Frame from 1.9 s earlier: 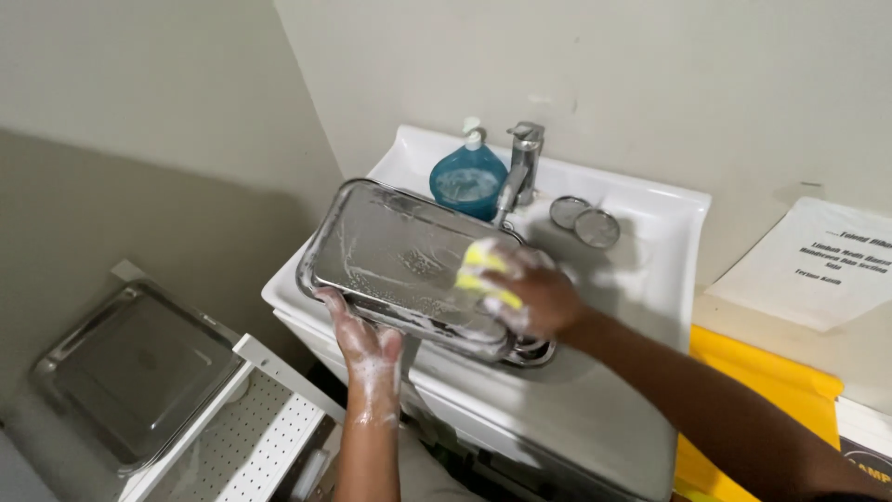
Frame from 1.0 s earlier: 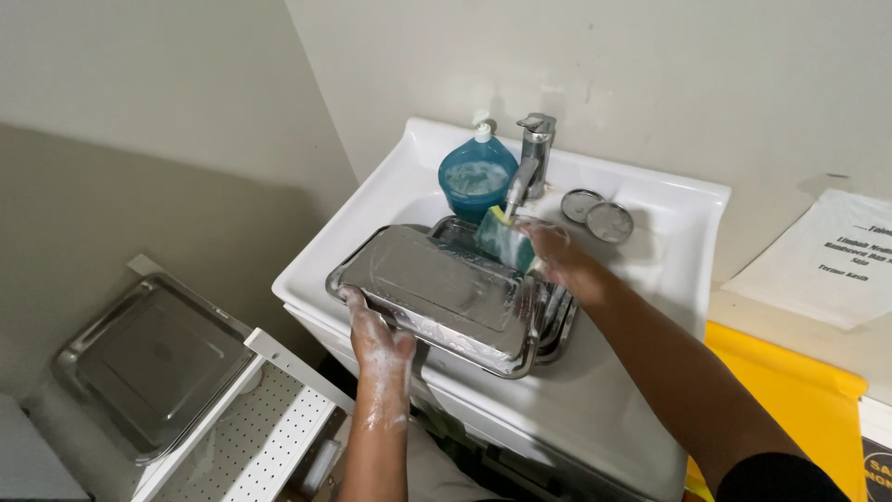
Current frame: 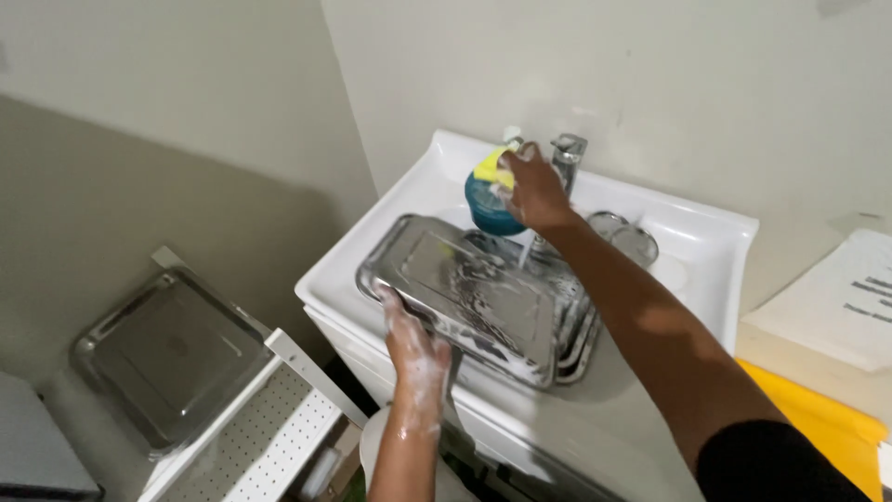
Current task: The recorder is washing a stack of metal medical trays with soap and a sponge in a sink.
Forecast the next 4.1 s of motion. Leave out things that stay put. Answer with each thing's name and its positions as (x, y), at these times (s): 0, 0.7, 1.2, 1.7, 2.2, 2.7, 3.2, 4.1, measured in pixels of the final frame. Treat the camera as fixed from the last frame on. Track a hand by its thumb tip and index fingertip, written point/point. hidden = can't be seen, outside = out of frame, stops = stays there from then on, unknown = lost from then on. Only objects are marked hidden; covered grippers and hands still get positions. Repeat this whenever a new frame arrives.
yellow and green sponge: (496, 166) (481, 186) (479, 168) (483, 305) (498, 198) (612, 237) (591, 295) (523, 333)
steel tray: (463, 297) (471, 302) (471, 305) (467, 289) (475, 267) (471, 243) (463, 263) (500, 278)
left hand: (379, 287)/(410, 269) (383, 297)/(415, 278) (383, 295)/(413, 272) (383, 291)/(412, 267) (391, 283)/(421, 252) (360, 261)/(395, 242) (357, 230)/(411, 217) (373, 249)/(366, 247)
right hand: (501, 191)/(502, 163) (501, 208)/(489, 171) (502, 194)/(482, 158) (482, 327)/(472, 298) (506, 229)/(491, 184) (597, 271)/(584, 240) (588, 319)/(557, 271) (542, 365)/(501, 315)

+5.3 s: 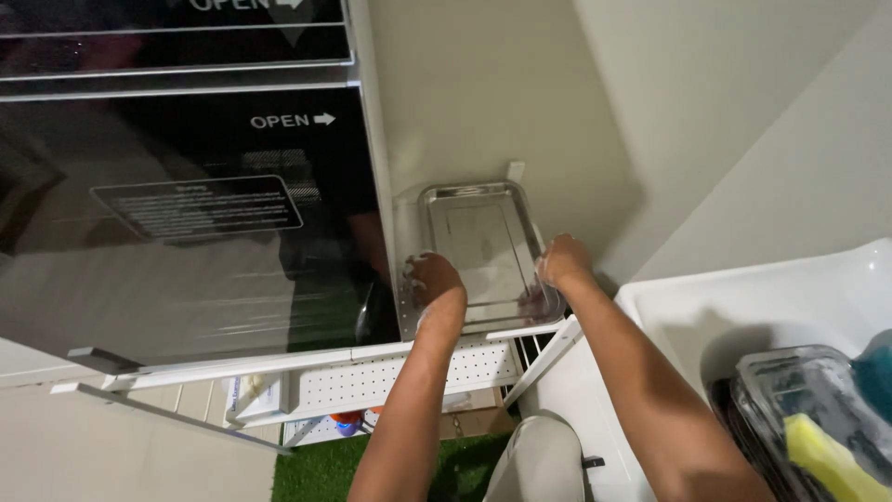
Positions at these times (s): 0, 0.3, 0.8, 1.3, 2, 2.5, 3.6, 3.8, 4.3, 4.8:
yellow and green sponge: (832, 460) (832, 460) (832, 460) (832, 460) outside outside outside (836, 431) outside outside
steel tray: (481, 255) (489, 252) (495, 242) (665, 267) (716, 322) (694, 313) (871, 366) (842, 340) outside outside
left hand: (423, 256)/(412, 259) (428, 263)/(421, 262) (451, 261)/(434, 265) (602, 283)/(587, 279) (670, 328)/(642, 311) (659, 320)/(634, 303) (741, 341)/(767, 349) (720, 322)/(745, 321) (795, 409)/(763, 344) (778, 426)/(774, 333)
right hand: (541, 258)/(558, 254) (541, 257)/(556, 261) (543, 242)/(556, 222) (771, 317)/(749, 303) (847, 468)/outside outside (768, 386)/(820, 331) (758, 457)/(768, 411) (857, 369)/(826, 307) outside

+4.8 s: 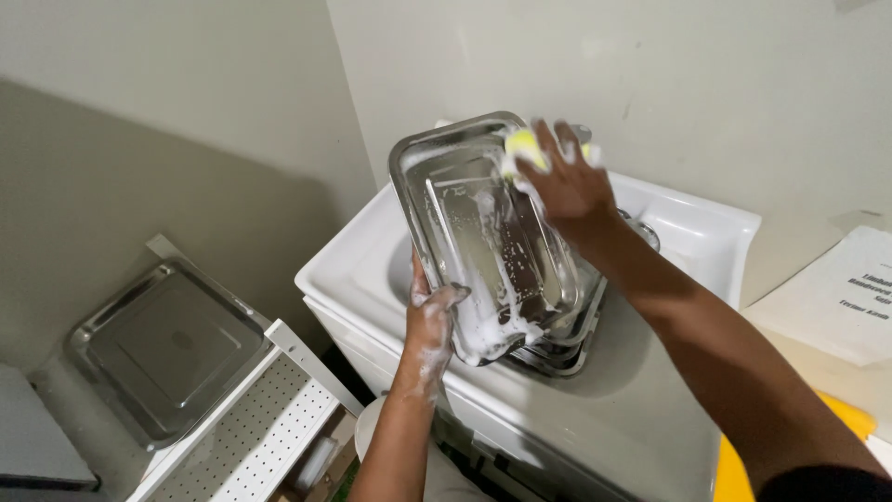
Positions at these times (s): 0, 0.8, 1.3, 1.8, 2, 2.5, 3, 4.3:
yellow and green sponge: (527, 151) (458, 251) (498, 110) (458, 146) (497, 104) (547, 264) (482, 145) (494, 347)
steel tray: (485, 237) (487, 219) (518, 235) (523, 240) (497, 232) (466, 220) (507, 236) (447, 249)
left hand: (459, 296)/(423, 235) (422, 250)/(418, 236) (483, 304)/(452, 231) (480, 302)/(449, 232) (472, 301)/(431, 232) (457, 288)/(412, 233) (476, 286)/(444, 244) (412, 272)/(461, 242)
right hand: (563, 190)/(521, 161) (480, 301)/(449, 258) (476, 163)/(478, 113) (463, 199)/(424, 144) (506, 152)/(469, 99) (554, 297)/(548, 267) (486, 193)/(466, 155) (496, 386)/(495, 341)

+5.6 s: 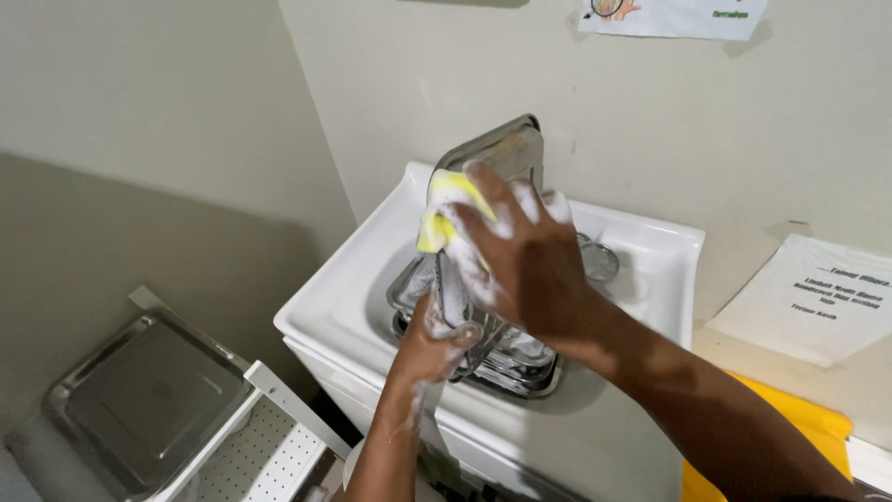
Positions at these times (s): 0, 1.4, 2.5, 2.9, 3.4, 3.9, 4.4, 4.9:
yellow and green sponge: (452, 211) (557, 274) (484, 208) (467, 308) (509, 189) (552, 238) (584, 274) (562, 304)
steel tray: (488, 237) (416, 204) (506, 255) (426, 220) (419, 231) (544, 265) (491, 311) (485, 302)
left hand: (478, 332)/(445, 288) (417, 293)/(399, 248) (458, 294)/(474, 272) (390, 292)/(417, 256) (395, 333)/(394, 297) (466, 327)/(472, 322) (447, 359)/(477, 341) (456, 284)/(424, 258)
right hand: (462, 261)/(455, 211) (560, 253)/(541, 262) (494, 257)/(495, 208) (477, 317)/(475, 280) (486, 213)/(502, 170) (588, 252)/(584, 228) (591, 253)/(587, 243) (551, 322)/(577, 280)

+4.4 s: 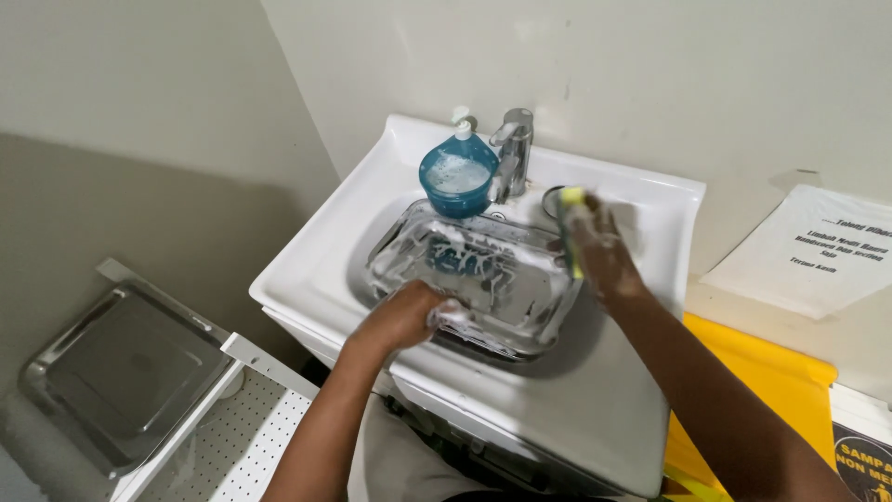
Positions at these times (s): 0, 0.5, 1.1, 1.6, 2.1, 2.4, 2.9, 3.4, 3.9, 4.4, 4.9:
yellow and green sponge: (573, 231) (550, 262) (563, 285) (564, 293) (572, 292) (567, 300) (555, 253) (520, 248) (503, 264) (487, 267) (469, 270)
steel tray: (474, 276) (468, 266) (471, 266) (465, 272) (470, 276) (470, 274) (467, 266) (458, 259) stops
left hand: (431, 325)/(462, 305) (438, 246)/(404, 219) (385, 268)/(382, 262) (391, 264)/(384, 257) (397, 258)/(388, 253) (391, 260)/(383, 257) (389, 250)/(386, 246) (486, 273)/(479, 257) (469, 268)/(464, 271) (293, 316)/(289, 298) (181, 411)/(188, 407)
right hand: (581, 209)/(577, 197) (538, 282)/(566, 237) (545, 292)/(548, 287) (538, 293)/(538, 289) (544, 290)/(551, 289) (552, 290)/(564, 286) (550, 292)/(568, 266) (526, 294)/(529, 261) (520, 288)/(522, 245) (494, 281)/(494, 245) (272, 375)/(244, 368)

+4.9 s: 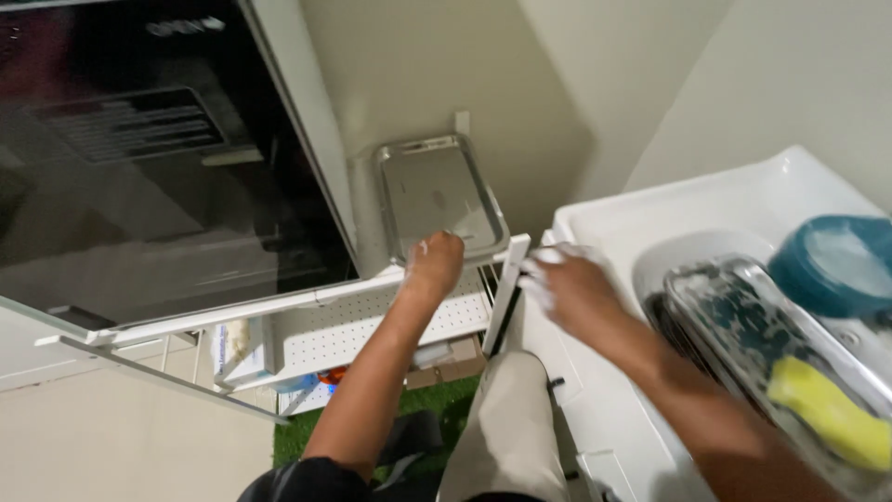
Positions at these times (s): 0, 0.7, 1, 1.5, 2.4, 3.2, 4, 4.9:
yellow and green sponge: (831, 413) (831, 413) (831, 413) (831, 413) outside (849, 345) (824, 339) (789, 327)
steel tray: (439, 198) (439, 184) (471, 167) (721, 179) (731, 213) (690, 282) (703, 282) (846, 232)
left hand: (448, 251)/(450, 252) (429, 244)/(436, 241) (434, 207)/(397, 189) (671, 259)/(665, 240) (688, 273)/(657, 253) (680, 329)/(656, 288) (674, 334)/(645, 288) (740, 257)/(773, 295)
right hand: (543, 292)/(530, 268) (474, 234)/(463, 234) (519, 203)/(488, 185) (814, 345)/(866, 320) outside outside (809, 359)/(827, 318) (772, 391)/(769, 331)

